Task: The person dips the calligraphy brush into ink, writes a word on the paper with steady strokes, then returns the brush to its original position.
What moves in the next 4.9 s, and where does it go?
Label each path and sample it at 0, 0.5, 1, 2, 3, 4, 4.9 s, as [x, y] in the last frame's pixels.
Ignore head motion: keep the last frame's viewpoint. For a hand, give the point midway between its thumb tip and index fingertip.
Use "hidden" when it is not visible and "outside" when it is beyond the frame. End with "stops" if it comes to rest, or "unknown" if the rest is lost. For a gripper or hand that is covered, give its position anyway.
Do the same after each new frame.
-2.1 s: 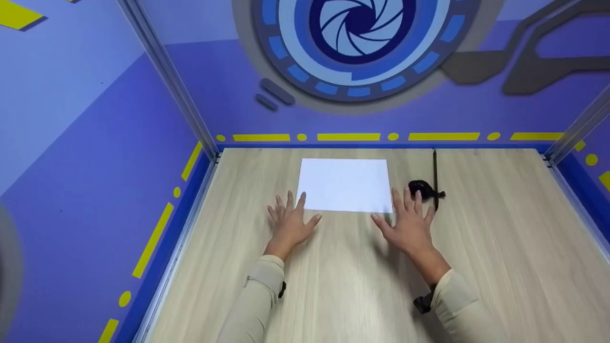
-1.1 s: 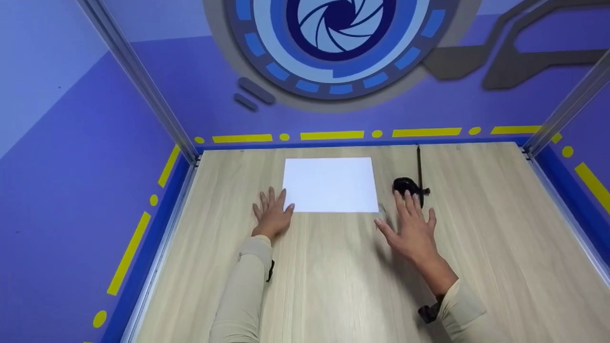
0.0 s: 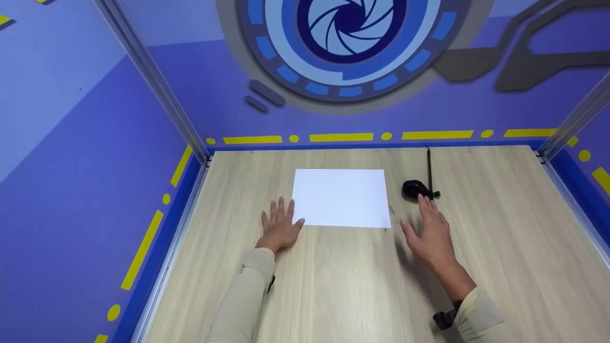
right hand: [414, 212] [438, 193] [443, 183] [434, 183] [430, 185] [432, 184] [438, 179]

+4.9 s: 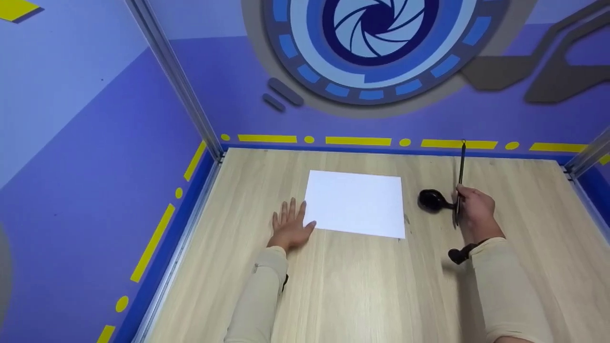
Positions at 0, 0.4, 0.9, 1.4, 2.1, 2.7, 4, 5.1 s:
dark calligraphy brush: [460, 184] [465, 184] [472, 175] [474, 186] [479, 197] [492, 205] [480, 210] [483, 199]
right hand: [458, 191] [461, 191] [465, 184] [463, 195] [472, 203] [481, 205] [467, 207] [469, 201]

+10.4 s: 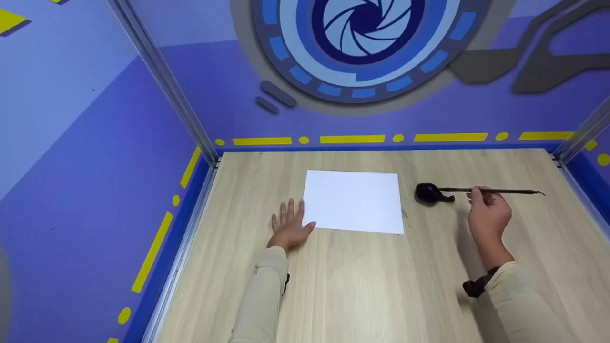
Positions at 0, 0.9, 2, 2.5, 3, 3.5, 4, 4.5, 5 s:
dark calligraphy brush: [485, 191] [465, 185] [367, 176] [361, 176] [348, 178] [343, 179] stops
right hand: [477, 192] [454, 186] [361, 179] [354, 180] [342, 180] [338, 181] [336, 181] [334, 183] [334, 186]

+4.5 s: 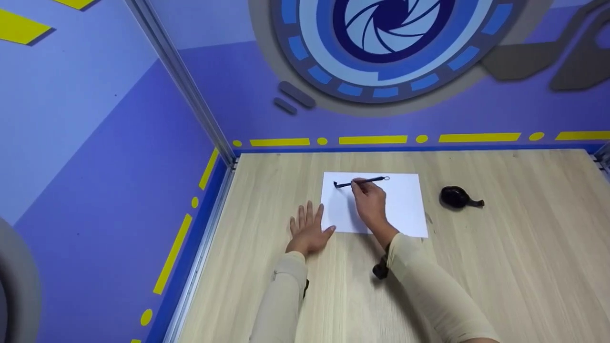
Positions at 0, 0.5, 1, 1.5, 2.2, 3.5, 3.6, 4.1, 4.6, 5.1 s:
right hand: [355, 186] [354, 189] [354, 192] [365, 188] [367, 188] [356, 185] [355, 185] [352, 187] [354, 190] [359, 189]

